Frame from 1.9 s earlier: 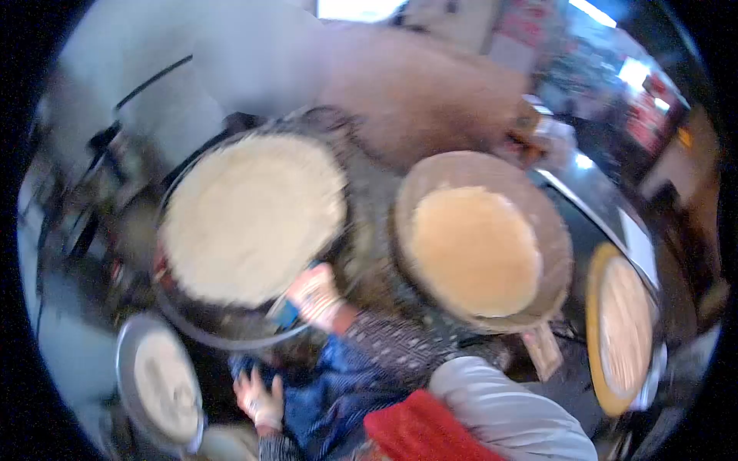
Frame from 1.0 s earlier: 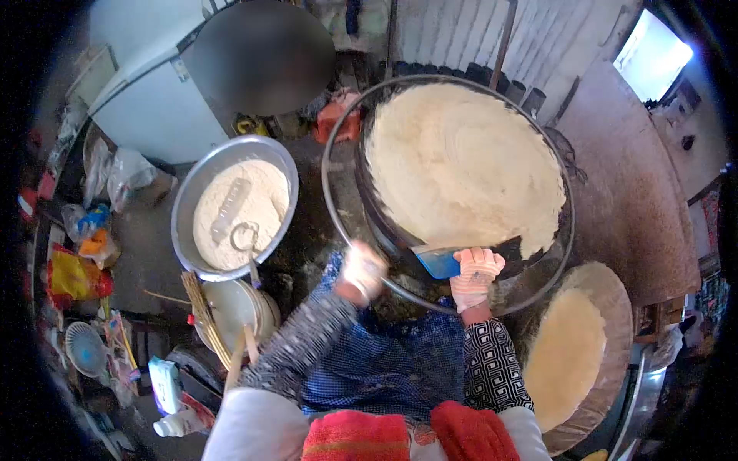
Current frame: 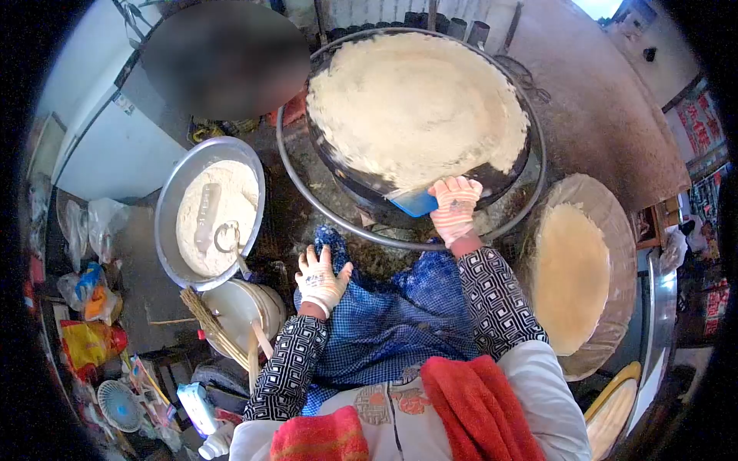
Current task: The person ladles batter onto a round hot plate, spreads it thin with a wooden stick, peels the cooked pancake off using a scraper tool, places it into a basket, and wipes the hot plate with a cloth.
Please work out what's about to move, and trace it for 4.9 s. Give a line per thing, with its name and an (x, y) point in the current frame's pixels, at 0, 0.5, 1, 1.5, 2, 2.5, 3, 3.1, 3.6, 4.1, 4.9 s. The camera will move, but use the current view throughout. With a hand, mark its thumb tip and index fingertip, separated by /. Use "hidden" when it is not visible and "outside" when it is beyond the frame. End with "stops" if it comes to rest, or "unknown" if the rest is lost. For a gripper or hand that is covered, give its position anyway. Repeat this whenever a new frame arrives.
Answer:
blue scraper: (420, 199) (404, 200) (403, 200) (403, 202) (407, 199) (413, 191) (432, 191) (438, 193) (441, 193) (441, 191) (469, 184)
large thin pancake: (415, 111) (420, 110) (441, 118) (455, 124) (469, 130) (465, 127) (466, 127) (470, 134) (478, 142) (480, 140) (504, 146)
round black hot plate with metal ring: (417, 124) (419, 127) (437, 129) (443, 137) (452, 142) (457, 146) (452, 152) (455, 156) (456, 161) (455, 168) (448, 185)
left hand: (350, 269)/(326, 246) (353, 273)/(329, 251) (280, 224)/(269, 197) (399, 276)/(395, 282) (351, 249)/(340, 221) (469, 338)/(473, 325) (404, 296)/(394, 283) (442, 325)/(440, 310) (429, 345)/(423, 331) (390, 302)/(379, 299) (423, 354)/(427, 340)
right hand: (435, 195)/(435, 193) (416, 198)/(407, 189) (411, 192)/(406, 177) (414, 191)/(407, 177) (412, 191)/(408, 172) (413, 189)/(411, 170) (417, 182)/(417, 163) (422, 185)/(422, 165) (432, 178)/(430, 165) (428, 172)/(425, 161) (464, 167)/(467, 161)

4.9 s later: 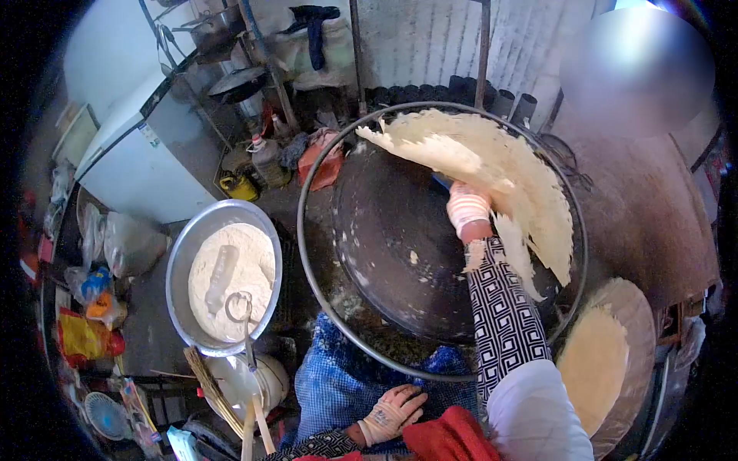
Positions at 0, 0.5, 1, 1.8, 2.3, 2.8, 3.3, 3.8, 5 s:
blue scraper: (444, 182) (530, 250) (595, 391) outside outside outside stops
large thin pancake: (502, 173) (455, 196) (437, 176) (437, 176) (437, 176) (437, 176) (437, 176) (443, 136) (444, 212)
round black hot plate with metal ring: (450, 225) (448, 217) (447, 185) (447, 185) (447, 185) (428, 194) stops
left hand: (423, 414)/(429, 396) (425, 416)/(429, 398) (485, 418)/(493, 404) (574, 417)/(590, 398) (507, 398)/(524, 376) (396, 318)/(387, 298) (423, 311)/(410, 272) (381, 148)/(389, 135) (450, 280)/(437, 243)
right hand: (457, 194)/(460, 189) (540, 263)/(539, 260) (602, 383)/(603, 374) outside outside (514, 351)/(521, 332) (470, 244)/(465, 235) (502, 170)/(498, 156) (515, 249)/(511, 256)

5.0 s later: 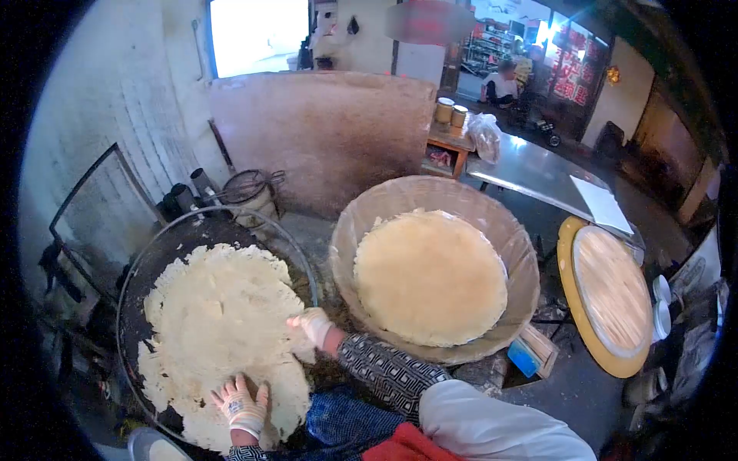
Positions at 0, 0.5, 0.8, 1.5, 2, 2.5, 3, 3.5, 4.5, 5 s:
blue scraper: (524, 360) (524, 360) (524, 360) (524, 360) (524, 360) (524, 360) (524, 360) (523, 346) (279, 393) (254, 389)
large thin pancake: (225, 340) (385, 247) (471, 183) (433, 275) stops
round black hot plate with metal ring: (217, 323) (205, 315) (203, 314) (198, 314) (198, 317) (201, 317) (200, 315) (218, 311) (186, 340) (178, 347)
left hand: (266, 390)/(236, 375) (264, 425)/(241, 412) (270, 430)/(256, 424) (262, 436)/(249, 430) (249, 443)/(235, 433) (238, 449)/(226, 436) (236, 440)/(223, 438) (385, 378)/(364, 379) outside (221, 458)/(190, 431)
right hand: (288, 316)/(292, 320) (438, 166)/(443, 162) (445, 131)/(450, 129) (415, 324)/(417, 323) (428, 321)/(430, 303) (417, 315)/(420, 306) (408, 328)/(414, 311) (516, 352)/(540, 340) (284, 380)/(278, 385) (259, 375)/(250, 377)

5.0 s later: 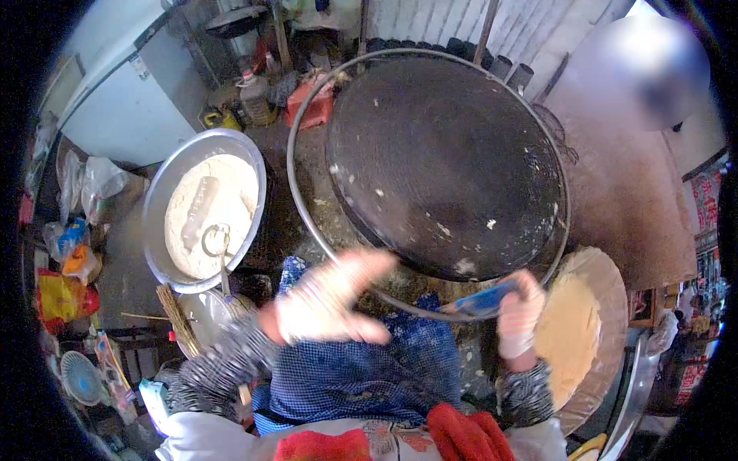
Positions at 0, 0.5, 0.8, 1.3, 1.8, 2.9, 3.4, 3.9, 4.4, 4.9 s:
blue scraper: (484, 300) (459, 333) (448, 281) (421, 256) (401, 247) (443, 239) (511, 441) (520, 459) (506, 455) (506, 455)
round black hot plate with metal ring: (443, 167) (456, 167) (440, 159) (443, 169) (448, 178) (486, 191) (459, 176) stops
left hand: (382, 321)/(384, 258) (420, 359)/(436, 335) (286, 221)/(292, 191) (415, 318)/(405, 317) (364, 337)/(348, 306) (379, 355)/(359, 330) (357, 337)/(346, 317) outside outside outside
right hand: (507, 299)/(500, 291) (474, 333)/(475, 322) (467, 278)/(465, 280) (445, 252)/(444, 251) (422, 237)/(421, 238) (452, 269)/(458, 253) (516, 449)/(522, 441) outside (481, 446)/(489, 443) outside

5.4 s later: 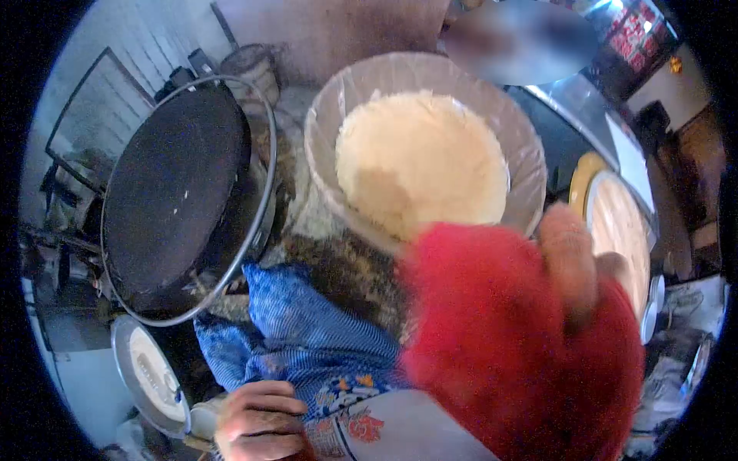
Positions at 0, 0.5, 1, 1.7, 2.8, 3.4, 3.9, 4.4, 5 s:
dark grey square cloth: hidden hidden hidden hidden (380, 336) (367, 317) (345, 283) (197, 203) (174, 254)
left hand: outside/(299, 434) (288, 448)/(294, 424) (194, 354)/(195, 343) (237, 281)/(225, 289) (200, 413)/(186, 417) unknown
right hand: (471, 226)/(466, 208) (325, 459)/(308, 457) (294, 418)/(285, 414) (387, 318)/(392, 319) (448, 260)/(452, 259) unknown

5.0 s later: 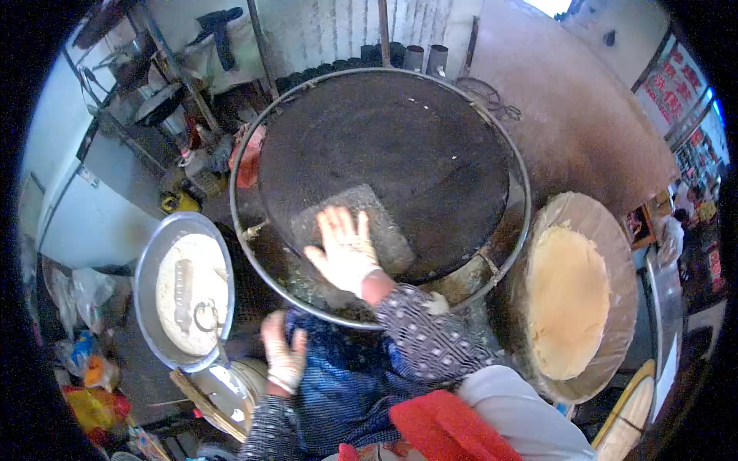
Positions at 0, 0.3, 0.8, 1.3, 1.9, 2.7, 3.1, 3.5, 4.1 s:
dark grey square cloth: (352, 236) (462, 203) (379, 241) (468, 220) (356, 254) (279, 208) (382, 149) (472, 181) (436, 208)
left hand: (298, 334)/(277, 314) (224, 271)/(213, 234) (319, 331)/(308, 329) (337, 374)/(317, 346) (332, 367)/(301, 344) (333, 356)/(307, 335) (270, 297)/(253, 260) (287, 287)/(273, 283) (381, 366)/(367, 347)
right hand: (314, 249)/(330, 212) (445, 196)/(468, 176) (365, 245)/(385, 209) (456, 214)/(477, 190) (331, 270)/(338, 226) (256, 209)/(263, 173) (364, 133)/(387, 113) (465, 160)/(489, 150) (412, 200)/(432, 167)

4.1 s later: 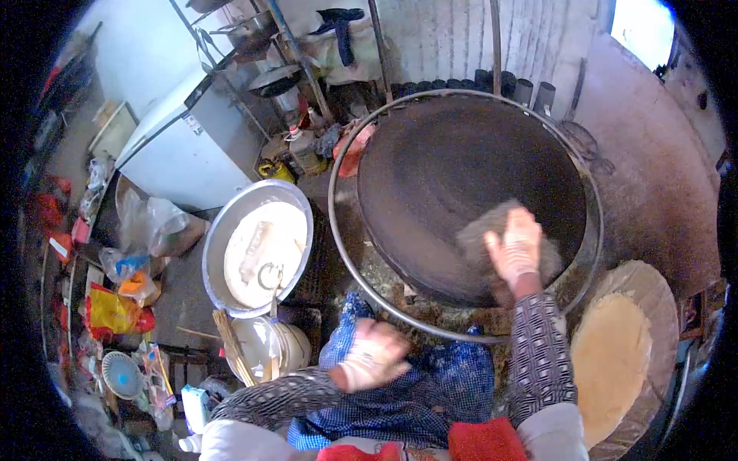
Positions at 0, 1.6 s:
round black hot plate with metal ring: (470, 198) (515, 230)
dark grey square cloth: (509, 250) (448, 346)
right hand: (489, 236)/(515, 210) (406, 364)/(419, 329)

